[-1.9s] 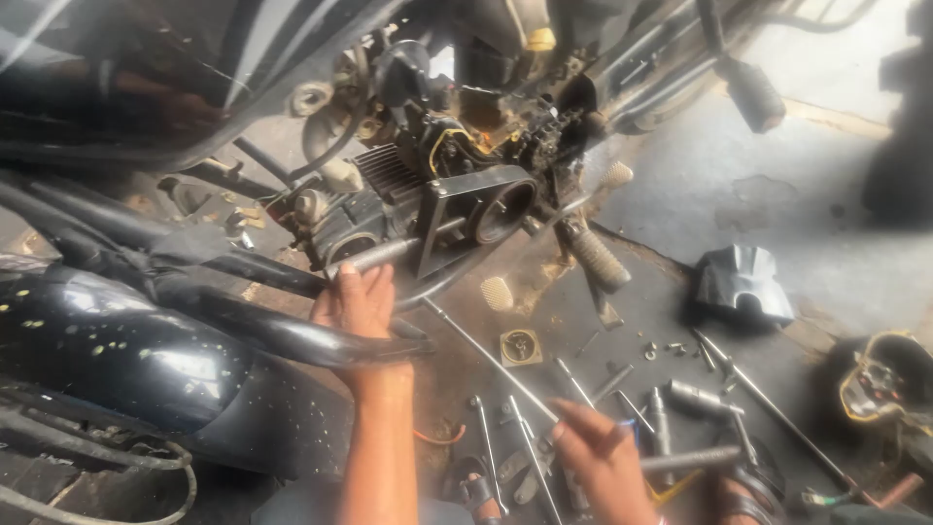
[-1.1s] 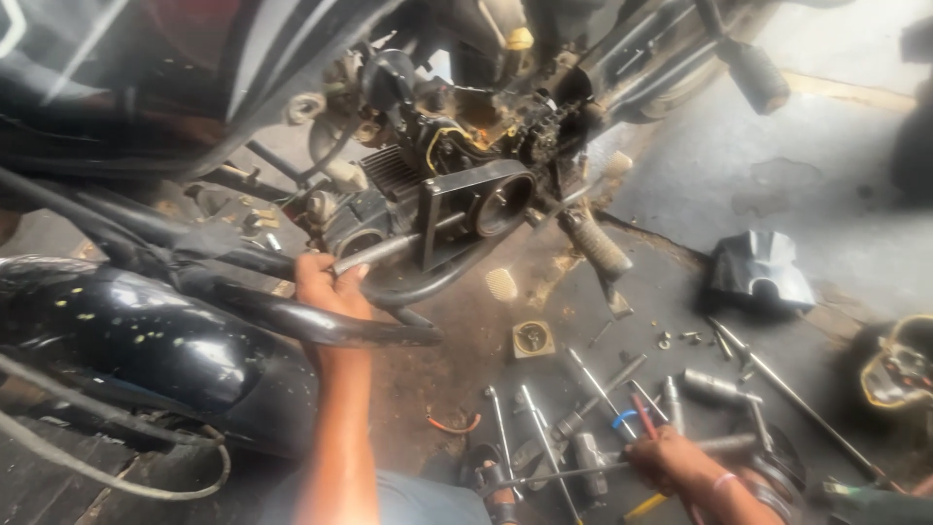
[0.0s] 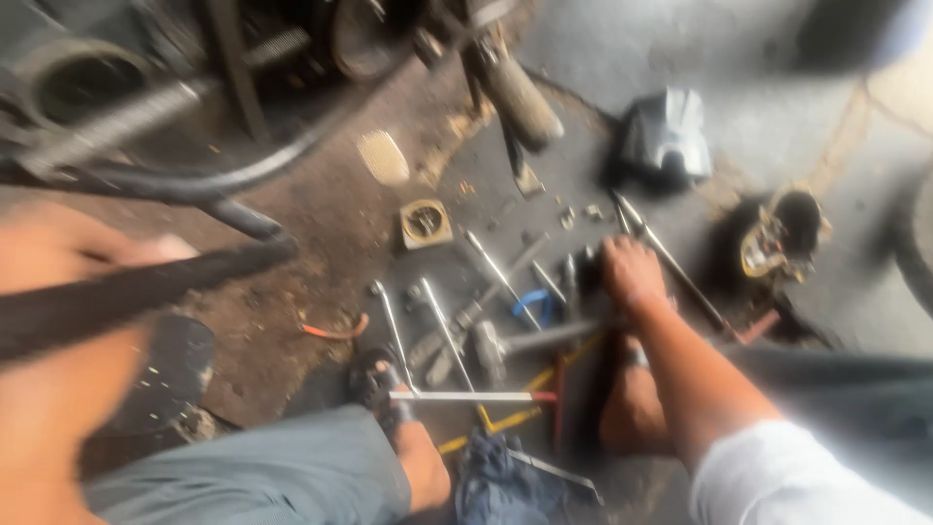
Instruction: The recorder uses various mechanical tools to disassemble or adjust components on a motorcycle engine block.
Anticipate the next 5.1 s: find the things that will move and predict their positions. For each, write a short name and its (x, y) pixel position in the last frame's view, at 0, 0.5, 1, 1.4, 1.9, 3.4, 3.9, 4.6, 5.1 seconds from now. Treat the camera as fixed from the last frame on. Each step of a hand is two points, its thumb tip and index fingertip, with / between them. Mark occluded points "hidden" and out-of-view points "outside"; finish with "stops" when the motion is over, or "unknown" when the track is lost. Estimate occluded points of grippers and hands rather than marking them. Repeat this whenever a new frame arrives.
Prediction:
steel flywheel puller with crossbar: (618, 262) (668, 376) hidden hidden hidden hidden hidden hidden hidden
left hand: (255, 357)/(241, 335) (554, 384)/(516, 244) outside (469, 440)/(464, 458) (420, 409)/(434, 439) unknown
right hand: (610, 262)/(607, 250) (592, 263)/(623, 202) (772, 515)/(681, 507) (611, 442)/(603, 353) (661, 329)/(619, 320) unknown

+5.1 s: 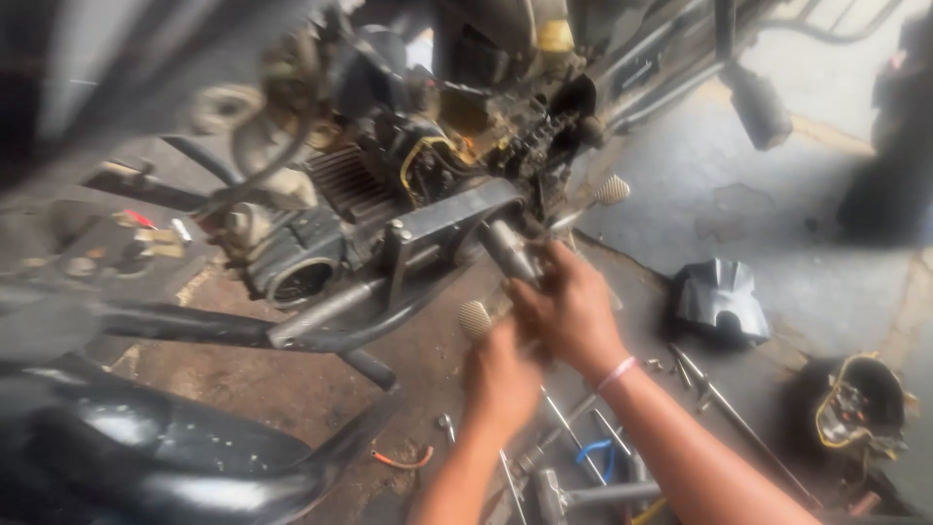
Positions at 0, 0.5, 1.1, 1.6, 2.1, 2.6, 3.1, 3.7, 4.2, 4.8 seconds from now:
steel flywheel puller with crossbar: (522, 273) (522, 255) (522, 254) (515, 254) (511, 245) (515, 248) (514, 248) (522, 255) (529, 261) (533, 258)
left hand: (561, 344)/(542, 316) (538, 311)/(546, 309) (532, 308)/(536, 314) (538, 302)/(543, 296) (525, 306)/(524, 310) (530, 307)/(527, 310) (507, 305)/(505, 292) (482, 244)/(516, 231) (507, 213)/(510, 225) (514, 210)/(522, 226)
right hand: (512, 290)/(533, 250) (512, 266)/(525, 231) (503, 274)/(537, 233) (514, 249)/(525, 240) (503, 252)/(518, 245) (512, 241)/(515, 247) (509, 265)/(527, 234) (533, 278)/(544, 251) (551, 290)/(556, 276) (552, 296)/(561, 280)

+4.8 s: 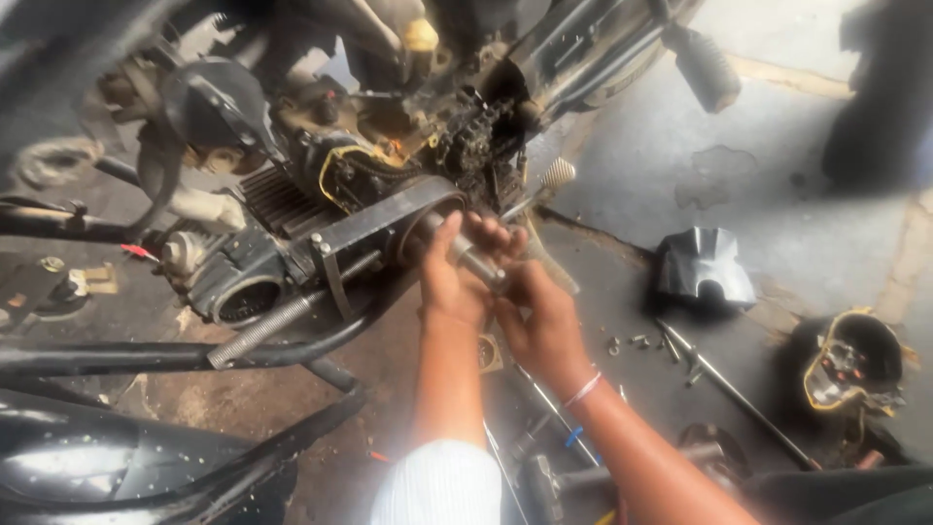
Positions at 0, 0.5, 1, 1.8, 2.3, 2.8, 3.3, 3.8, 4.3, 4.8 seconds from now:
steel flywheel puller with crossbar: (478, 262) (483, 273) (471, 278) (449, 272) (461, 273) (453, 267) (461, 244) (471, 261) (455, 275) (450, 286)
flywheel holder with band and knurled handle: (331, 279) (331, 279) (331, 279) (331, 279) (331, 279) (337, 305) (339, 292) (319, 294) (322, 299) (326, 298)
left hand: (454, 213)/(465, 229) (474, 221)/(470, 233) (436, 224)/(445, 239) (427, 252)/(458, 265) (233, 467)/(230, 453) (185, 425)/(180, 426) (181, 409)/(181, 404) (182, 407)/(164, 387) (183, 406)/(167, 410) (183, 399)/(176, 398)
right hand: (501, 301)/(507, 284) (503, 311)/(504, 285) (495, 311)/(495, 285) (470, 303)/(479, 276) (437, 257)/(452, 256) (427, 266)/(435, 258) (441, 274)/(443, 262) (505, 363)/(503, 345) (505, 352)/(503, 281) (499, 317)/(493, 303)

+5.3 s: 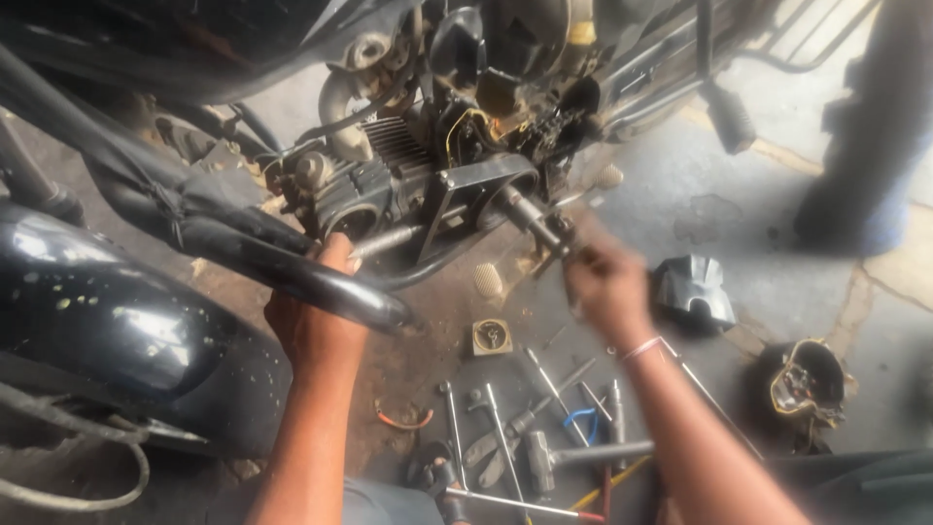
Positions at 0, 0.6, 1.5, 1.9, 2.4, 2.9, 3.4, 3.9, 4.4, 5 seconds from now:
left hand: (352, 263)/(348, 261) (352, 264)/(346, 264) (352, 266)/(348, 263) (351, 266)/(345, 267) (349, 263)/(343, 260) (349, 264)/(344, 261) (396, 253)/(371, 232) (393, 237)/(380, 240) (382, 230)/(381, 244) (396, 237)/(389, 234)
right hand: (572, 271)/(569, 247) (559, 295)/(548, 267) (557, 291)/(543, 257) (556, 284)/(549, 267) (553, 279)/(547, 252) (575, 210)/(577, 217) (560, 216)/(564, 208) (552, 217)/(551, 239) (548, 249)/(553, 237) (542, 246)/(552, 237)

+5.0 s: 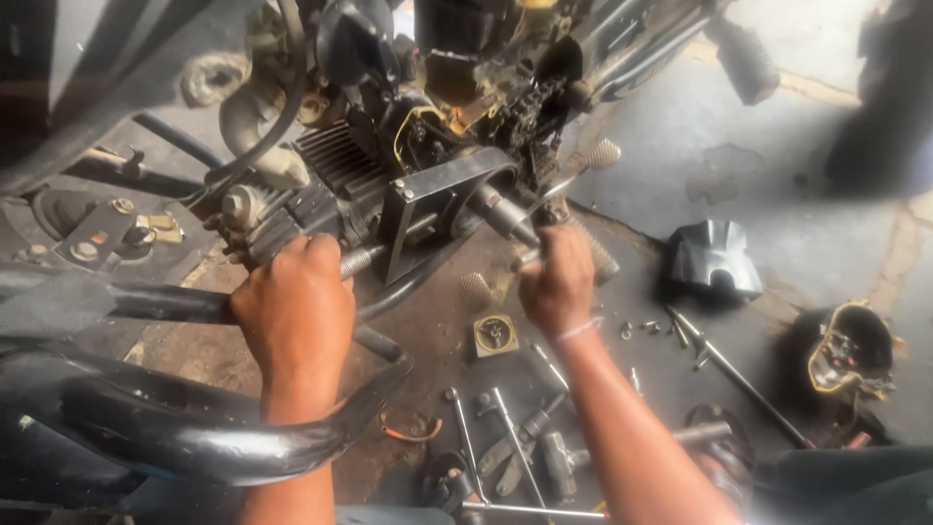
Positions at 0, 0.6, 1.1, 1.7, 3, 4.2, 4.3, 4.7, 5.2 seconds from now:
steel flywheel puller with crossbar: (513, 223) (510, 224) (484, 235) (471, 234) (518, 227) (513, 220) (509, 222) (509, 214) (522, 202)
flywheel holder with band and knurled handle: (399, 232) (393, 235) (391, 240) (368, 251) (417, 200) (400, 200) (398, 200) (393, 204) (418, 190)
left hand: (340, 270)/(329, 269) (337, 263)/(329, 267) (369, 276)/(336, 275) (292, 229)/(273, 263) (267, 174)/(296, 234) (260, 186)/(298, 249) (259, 189)/(294, 252) (249, 195)/(282, 253) (263, 174)/(298, 235)
right hand: (527, 253)/(539, 240) (536, 255)/(537, 239) (483, 277)/(486, 266) (514, 284)/(508, 269) (565, 241)/(563, 224) (502, 237)/(538, 224) (510, 226)/(538, 225) (535, 206)/(532, 224) (540, 211)/(549, 222)

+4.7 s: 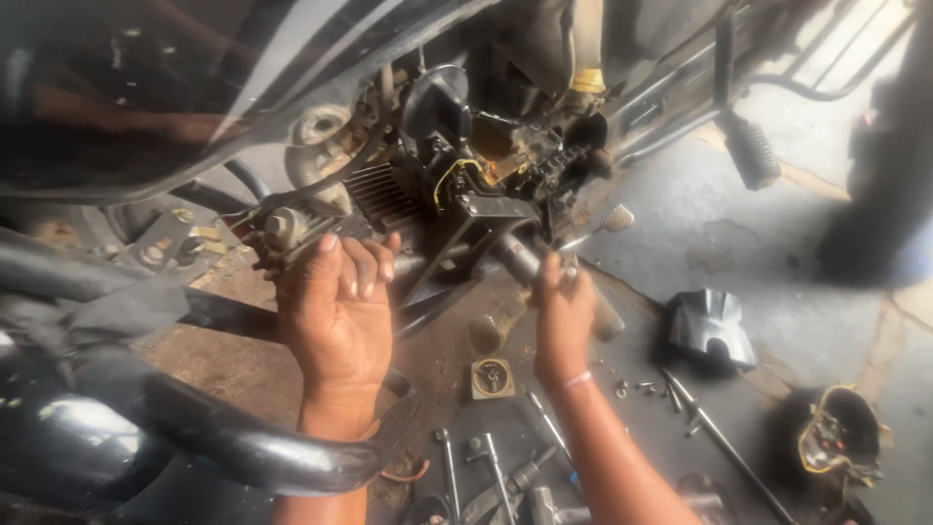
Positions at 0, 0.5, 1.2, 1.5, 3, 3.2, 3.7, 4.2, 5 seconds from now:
steel flywheel puller with crossbar: (526, 264) (543, 255) (544, 257) (537, 265) (521, 252) (526, 252) (526, 253) (539, 234) (535, 255)
flywheel holder with band and knurled handle: (445, 254) (456, 239) (457, 241) (464, 242) (430, 239) (435, 241) (423, 259) (419, 248) (411, 261)
left hand: (320, 237)/(340, 291) (328, 218)/(350, 275) (337, 224)/(353, 280) (342, 206)/(365, 252) (304, 236)/(329, 277) (321, 235)/(352, 246) (371, 289)/(362, 299) (365, 287)/(365, 293) (368, 289)/(359, 287)
right hand: (552, 259)/(546, 275) (559, 265)/(566, 275) (577, 247)/(583, 257) (579, 278)/(579, 266) (568, 282)/(551, 259) (582, 261)/(582, 235) (603, 205)/(605, 228) (568, 206)/(576, 224) (563, 264)/(542, 271)

